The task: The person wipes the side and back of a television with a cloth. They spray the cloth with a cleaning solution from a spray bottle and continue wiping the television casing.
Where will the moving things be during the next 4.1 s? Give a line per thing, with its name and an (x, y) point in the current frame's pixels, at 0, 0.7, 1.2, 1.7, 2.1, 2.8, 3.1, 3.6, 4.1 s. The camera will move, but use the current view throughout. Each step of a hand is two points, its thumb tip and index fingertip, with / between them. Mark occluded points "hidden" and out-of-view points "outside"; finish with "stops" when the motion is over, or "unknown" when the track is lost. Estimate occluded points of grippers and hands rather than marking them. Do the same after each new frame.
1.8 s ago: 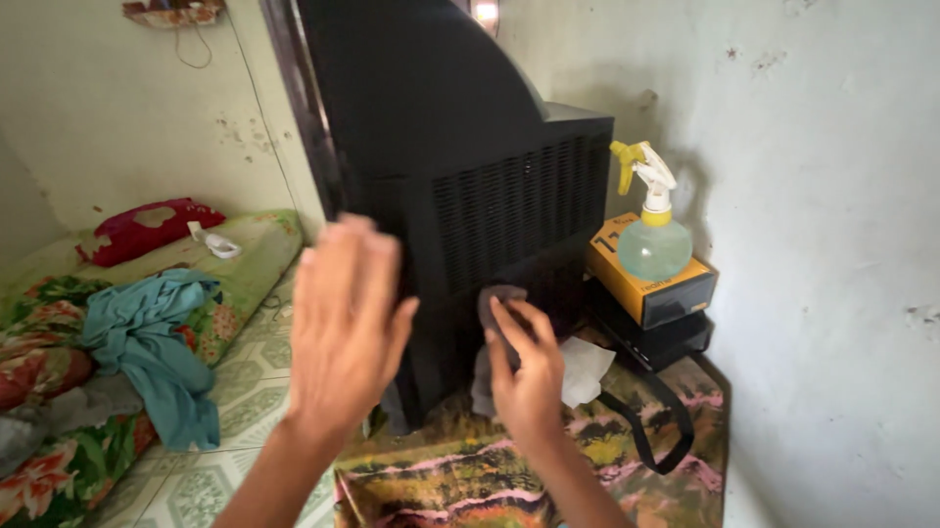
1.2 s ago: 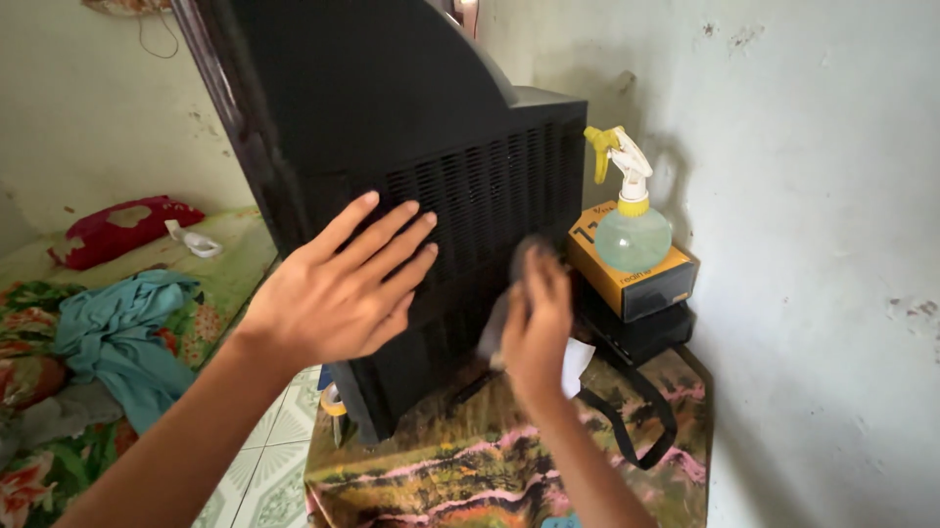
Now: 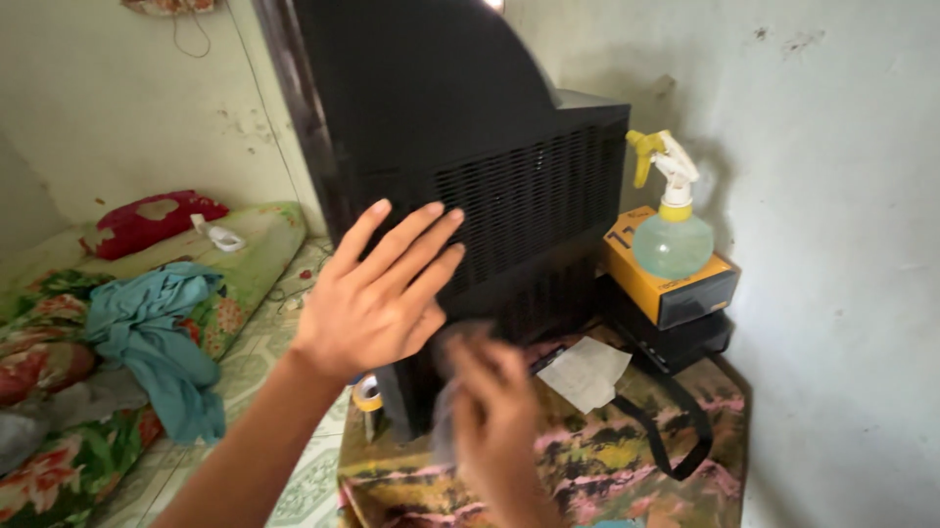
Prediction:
dark grey cleaning cloth: (452, 374) (490, 355) (457, 373) (541, 320) (576, 306) (573, 309) (573, 309) (559, 318) (492, 352)
right hand: (463, 385)/(454, 343) (484, 354)/(479, 328) (457, 361)/(455, 347) (537, 310)/(538, 294) (573, 286)/(574, 274) (580, 284)/(584, 273) (580, 279)/(585, 266) (559, 295)/(563, 278) (495, 335)/(490, 323)

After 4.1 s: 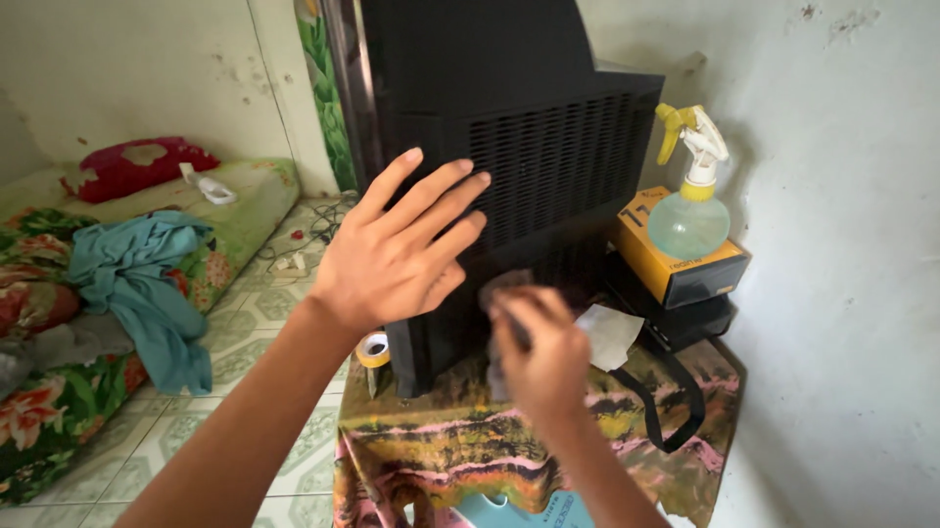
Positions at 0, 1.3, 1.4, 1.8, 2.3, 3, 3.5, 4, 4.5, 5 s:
dark grey cleaning cloth: (499, 320) (480, 334) (487, 332) (578, 289) (571, 293) (516, 309) (532, 296) (494, 333) (540, 316) (592, 291)
left hand: (456, 263)/(471, 217) (456, 264)/(471, 219) (455, 265)/(470, 217) (450, 265)/(473, 221) (454, 258)/(474, 218) (455, 259)/(472, 216) (456, 263)/(471, 219) (460, 263)/(470, 221) (461, 283)/(478, 254) (473, 301)/(480, 279)
right hand: (504, 303)/(499, 291) (475, 326)/(474, 312) (488, 318)/(489, 306) (580, 266)/(586, 252) (578, 264)/(581, 249) (527, 301)/(521, 287) (532, 305)/(527, 291) (491, 331)/(486, 316) (539, 296)/(539, 282) (602, 260)/(606, 247)

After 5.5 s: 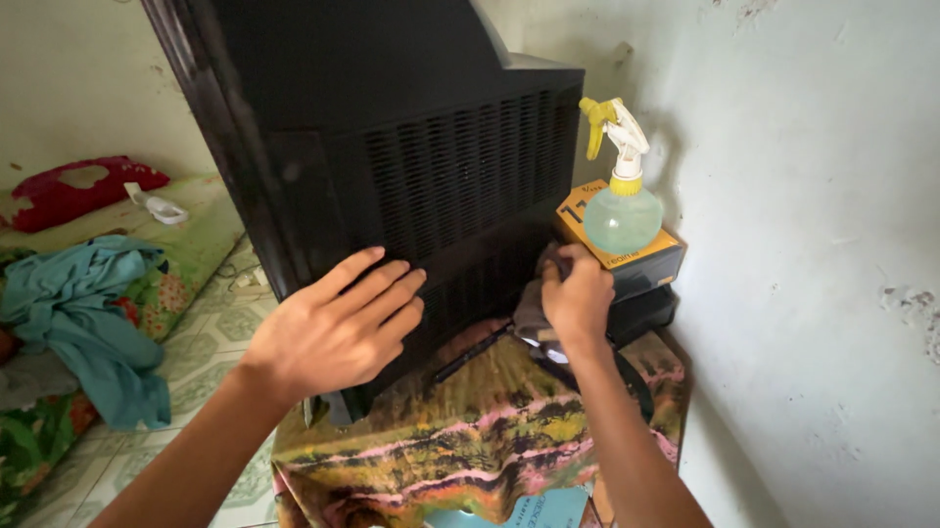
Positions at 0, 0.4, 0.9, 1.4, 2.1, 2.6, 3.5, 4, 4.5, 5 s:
dark grey cleaning cloth: (536, 301) (528, 307) (517, 315) (490, 328) (437, 372) (421, 378) (420, 390) (432, 386) (506, 340) (526, 318)
left hand: (399, 331)/(406, 301) (402, 330)/(409, 298) (407, 330)/(410, 299) (406, 330)/(409, 298) (394, 347)/(410, 278) (343, 411)/(344, 275) (343, 408)/(349, 281) (341, 406)/(348, 281) (368, 367)/(360, 283) (392, 341)/(399, 271)
right hand: (546, 267)/(556, 256) (543, 271)/(550, 258) (525, 284)/(529, 270) (488, 306)/(489, 291) (431, 343)/(429, 328) (423, 356)/(421, 341) (415, 377)/(413, 362) (421, 365)/(422, 349) (505, 305)/(505, 288) (535, 282)/(537, 269)

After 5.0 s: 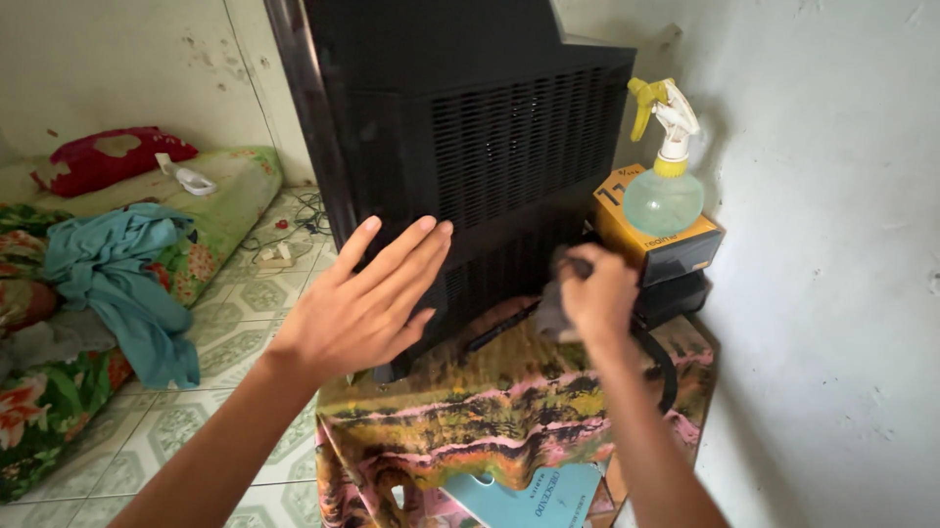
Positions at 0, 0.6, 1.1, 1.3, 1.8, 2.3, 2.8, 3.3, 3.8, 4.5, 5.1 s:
dark grey cleaning cloth: (554, 298) (564, 289) (559, 288) (541, 300) (514, 314) (512, 309) (507, 308) (486, 318) (458, 331) (473, 341) (466, 352)
left hand: (430, 306)/(441, 237) (428, 306)/(440, 241) (428, 307)/(438, 244) (426, 309)/(436, 248) (425, 305)/(434, 243) (422, 307)/(432, 247) (421, 309)/(433, 248) (422, 309)/(432, 249) (407, 309)/(429, 248) stops
right hand: (565, 262)/(567, 249) (584, 243)/(587, 239) (577, 249)/(586, 238) (552, 271)/(557, 257) (516, 294)/(514, 277) (519, 295)/(517, 275) (515, 296)/(509, 280) (499, 312)/(492, 291) (467, 340)/(460, 323) (472, 338)/(467, 320) (464, 347)/(458, 332)

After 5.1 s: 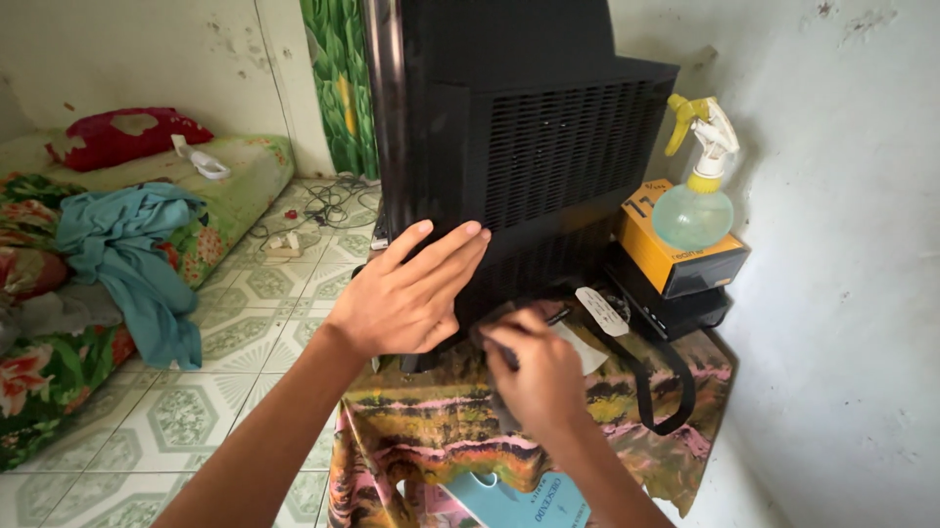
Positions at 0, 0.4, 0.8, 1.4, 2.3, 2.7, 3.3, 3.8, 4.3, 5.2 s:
dark grey cleaning cloth: (495, 346) (497, 346) (533, 335) (526, 303) (401, 328) (405, 327) (456, 306) (509, 305) (537, 306) (546, 387)
spray bottle with yellow trigger: (696, 198) (696, 198) (696, 198) (696, 198) (670, 288) (650, 312) (713, 284) (745, 203) (727, 204) (740, 206)
left hand: (451, 305)/(473, 240) (452, 304)/(474, 242) (454, 296)/(476, 238) (545, 291)/(520, 269) (408, 317)/(368, 304) (415, 319)/(375, 305) (466, 303)/(429, 296) (509, 294)/(476, 282) (541, 298)/(504, 292) (541, 380)/(547, 343)
right hand: (494, 341)/(488, 326) (496, 338)/(491, 322) (521, 311)/(520, 293) (692, 228)/(703, 191) (599, 248)/(596, 246) (564, 302)/(593, 307) (633, 266)/(635, 271) (733, 131)/(736, 138) (705, 157)/(786, 122) (575, 381)/(572, 345)

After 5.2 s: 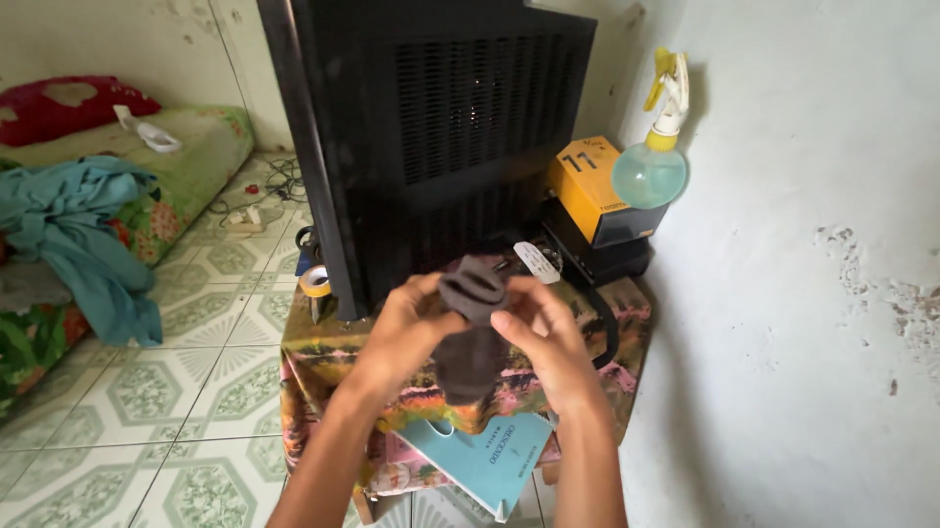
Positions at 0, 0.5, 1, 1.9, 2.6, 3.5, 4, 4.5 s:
dark grey cleaning cloth: (472, 326) (475, 356) (468, 355) (470, 369) (505, 355) (487, 239) (489, 253) (489, 264)
left hand: (465, 317)/(473, 285) (462, 324)/(470, 305) (436, 307)/(443, 300) (480, 328)/(463, 294) (469, 296)/(472, 282) (422, 209)/(432, 183) stops
right hand: (497, 319)/(498, 288) (493, 338)/(493, 282) (499, 320)/(534, 291) (483, 352)/(479, 314) (513, 342)/(512, 311) (498, 224)/(531, 208) (511, 230)/(528, 212) (512, 241)/(526, 221)

